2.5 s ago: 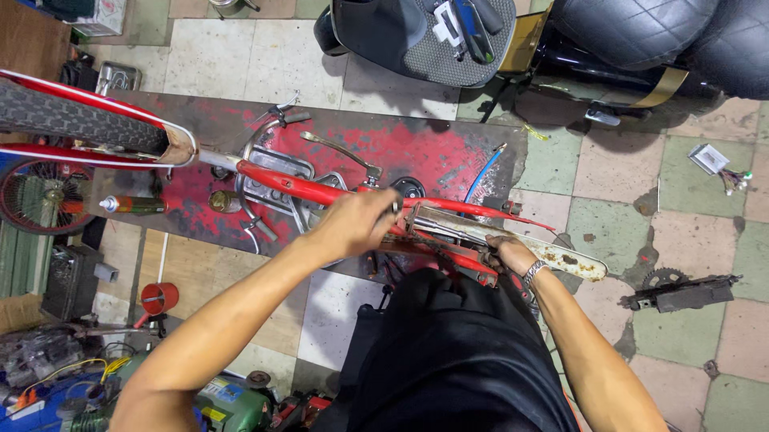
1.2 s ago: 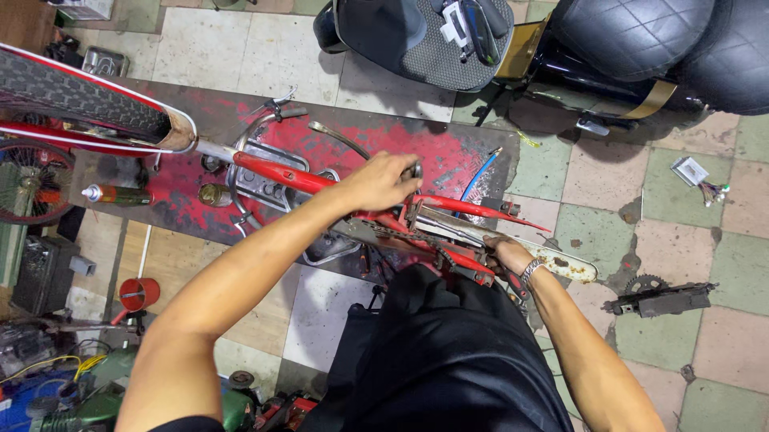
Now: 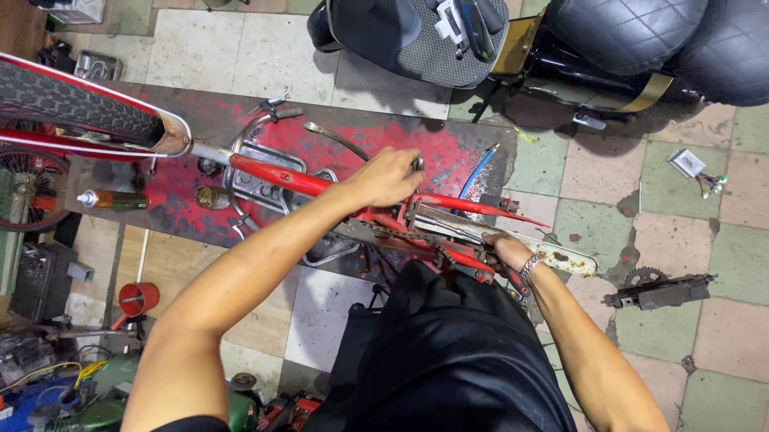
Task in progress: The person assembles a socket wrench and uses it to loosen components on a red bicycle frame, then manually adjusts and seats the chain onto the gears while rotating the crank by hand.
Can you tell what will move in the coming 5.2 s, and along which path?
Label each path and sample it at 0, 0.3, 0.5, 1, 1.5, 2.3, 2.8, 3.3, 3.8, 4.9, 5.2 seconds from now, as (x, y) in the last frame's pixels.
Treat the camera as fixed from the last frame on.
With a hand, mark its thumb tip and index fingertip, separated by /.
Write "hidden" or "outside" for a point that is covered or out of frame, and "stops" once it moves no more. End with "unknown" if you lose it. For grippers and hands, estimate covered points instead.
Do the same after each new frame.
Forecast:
chrome socket wrench with extension: (416, 209) (417, 205) (424, 218) (421, 219) (417, 207) (418, 224) (419, 223) (423, 225) (416, 217) stops
left hand: (420, 173)/(415, 162) (429, 172)/(422, 168) (406, 244)/(412, 241) (399, 252)/(409, 241) (435, 175)/(427, 167) (407, 268)/(415, 255) (405, 300)/(408, 291) (438, 281)/(432, 281) (436, 274)/(431, 271) (423, 176)/(409, 172) (428, 162)/(415, 156)

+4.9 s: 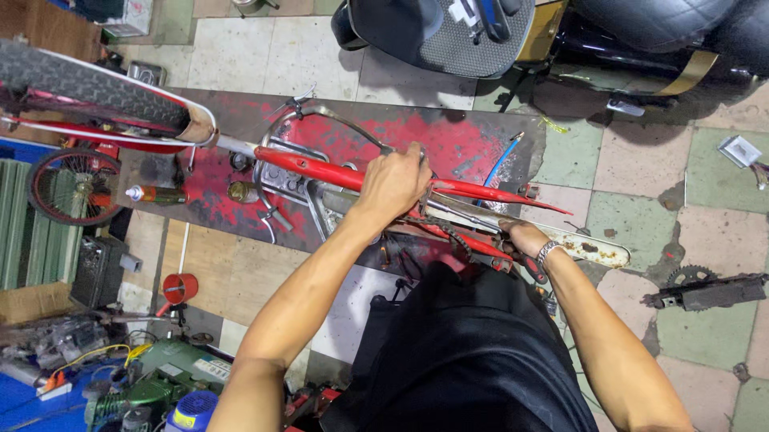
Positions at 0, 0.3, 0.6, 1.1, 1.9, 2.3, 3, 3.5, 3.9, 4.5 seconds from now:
chrome socket wrench with extension: (425, 202) (426, 199) (429, 198) (428, 204) (426, 202) (427, 196) (423, 216) (444, 216) (432, 201) (426, 210)
left hand: (428, 162)/(416, 159) (436, 149)/(424, 145) (442, 160)/(428, 158) (419, 250)/(426, 228) (435, 156)/(420, 162) (444, 144)/(428, 148) (420, 259)/(414, 240) (424, 209)/(421, 206) (445, 169)/(439, 170) (412, 250)/(408, 226)

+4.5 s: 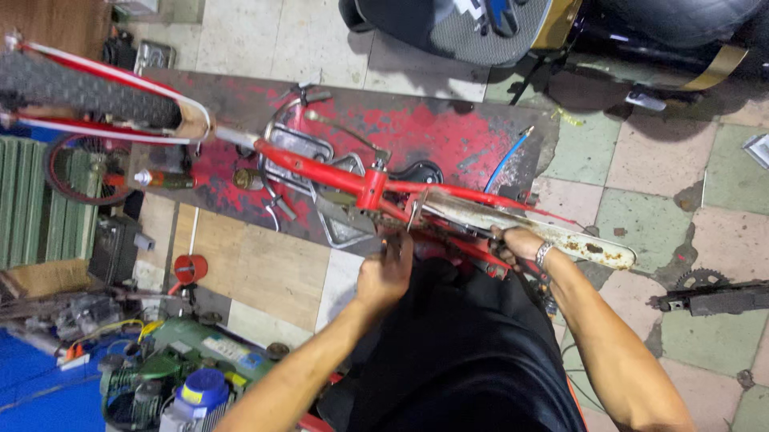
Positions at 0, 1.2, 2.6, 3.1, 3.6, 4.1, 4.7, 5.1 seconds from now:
chrome socket wrench with extension: (416, 214) (410, 213) (382, 329) (283, 298) (312, 218) (326, 193) (343, 216) (343, 216)
red-handled pliers: (529, 268) (533, 280) (518, 336) (410, 290) (382, 239) (394, 243) stops
rusty bicycle chain: (437, 238) (437, 238) (437, 238) (437, 238) (437, 238) (437, 238) (437, 238) (428, 224)
left hand: (401, 254)/(397, 229) (404, 258)/(398, 230) (389, 334)/(383, 323) (309, 317)/(319, 328) (339, 221)/(347, 228) (344, 214)/(341, 215) (464, 259)/(460, 250) (471, 279)/(475, 277)
right hand: (491, 226)/(493, 249) (515, 226)/(519, 238) (451, 282)/(445, 291) (363, 242)/(358, 250) (352, 234)/(360, 226) (439, 289)/(442, 287) (450, 254)/(469, 232) (451, 245)/(454, 229)

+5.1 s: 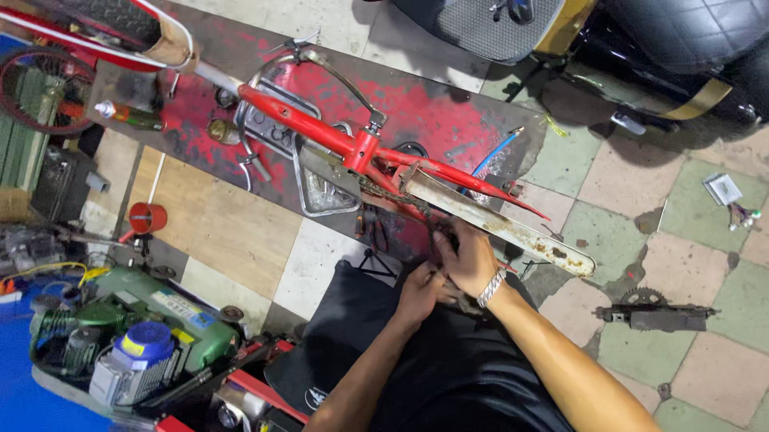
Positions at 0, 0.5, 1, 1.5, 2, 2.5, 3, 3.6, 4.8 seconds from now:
rusty bicycle chain: (415, 210) (427, 216) (413, 196) (411, 206) (415, 203) (414, 196) (420, 201) (460, 229) (378, 178)
left hand: (447, 272)/(451, 270) (497, 240)/(507, 239) (455, 195)/(449, 179) (462, 257)/(470, 238) (500, 263)/(500, 244) (508, 237)/(503, 222) (513, 246)/(510, 232) (416, 215)/(421, 203) (327, 151)/(343, 153)
right hand: (435, 235)/(440, 219) (478, 263)/(485, 252) (493, 241)/(499, 240) (513, 227)/(495, 221) (497, 235)/(497, 215) (522, 242)/(524, 222) (514, 259)/(532, 219) (516, 264)/(517, 252) (394, 200)/(398, 202)

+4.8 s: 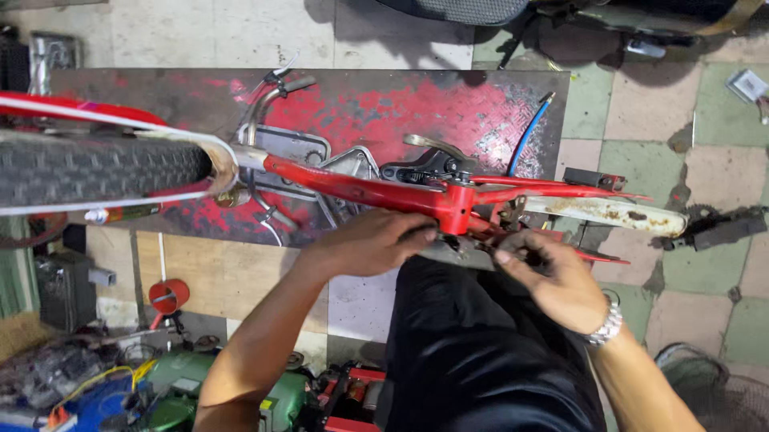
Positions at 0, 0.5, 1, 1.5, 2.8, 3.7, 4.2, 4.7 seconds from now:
rusty bicycle chain: (475, 242) (458, 249) (462, 251) (480, 250) (481, 252) (491, 246) (530, 226) (507, 250)
metal bicycle crank: (437, 145) (425, 150) (428, 146) (435, 142) (445, 146) (447, 147) (446, 144) (456, 145)
left hand: (429, 241)/(431, 229) (421, 241)/(428, 225) (428, 248)/(440, 234) (441, 263)/(430, 237) (416, 273)/(431, 233) (421, 266)/(437, 228) (422, 262)/(426, 229) (445, 254)/(434, 227)
right hand: (502, 261)/(502, 259) (505, 268)/(491, 236) (493, 267)/(484, 250) (506, 262)/(496, 247) (515, 263)/(503, 245) (535, 243)/(536, 228) (572, 228)/(564, 217) (533, 266)/(537, 260)

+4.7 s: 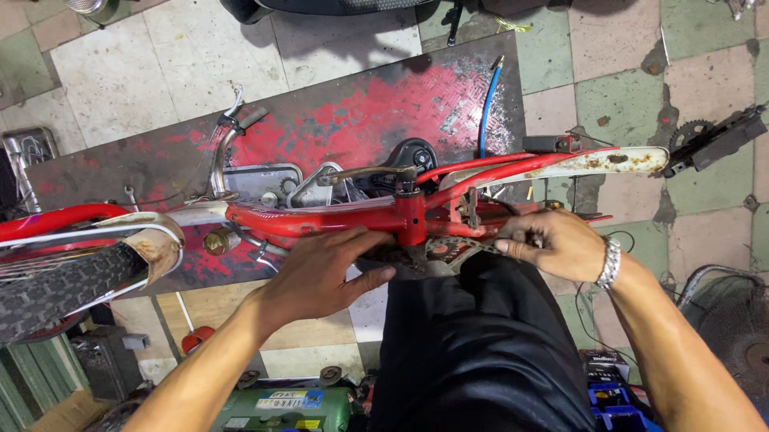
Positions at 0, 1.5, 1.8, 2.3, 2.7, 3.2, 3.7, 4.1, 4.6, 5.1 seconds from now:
rusty bicycle chain: (463, 247) (447, 256) (449, 257) (452, 256) (456, 253) (440, 254) (442, 253) (446, 252) (454, 249) (462, 251)
metal bicycle crank: (367, 170) (361, 172) (364, 171) (368, 170) (364, 170) (358, 174) (381, 175) (382, 175) (396, 180) (405, 167)
left hand: (391, 276)/(382, 245) (396, 264)/(393, 255) (397, 266)/(384, 255) (401, 274)/(399, 255) (397, 276)/(392, 257) (382, 287)/(375, 252) (406, 290)/(401, 257) (411, 291)/(403, 255) (443, 292)/(441, 248) (455, 282)/(461, 250)
right hand: (496, 253)/(503, 242) (463, 257)/(457, 246) (461, 262)/(459, 252) (466, 258)/(461, 249) (463, 262)/(456, 251) (456, 264)/(443, 249) (460, 273)/(451, 246) (460, 271)/(451, 251) (471, 262)/(460, 250) (473, 255)/(461, 240)

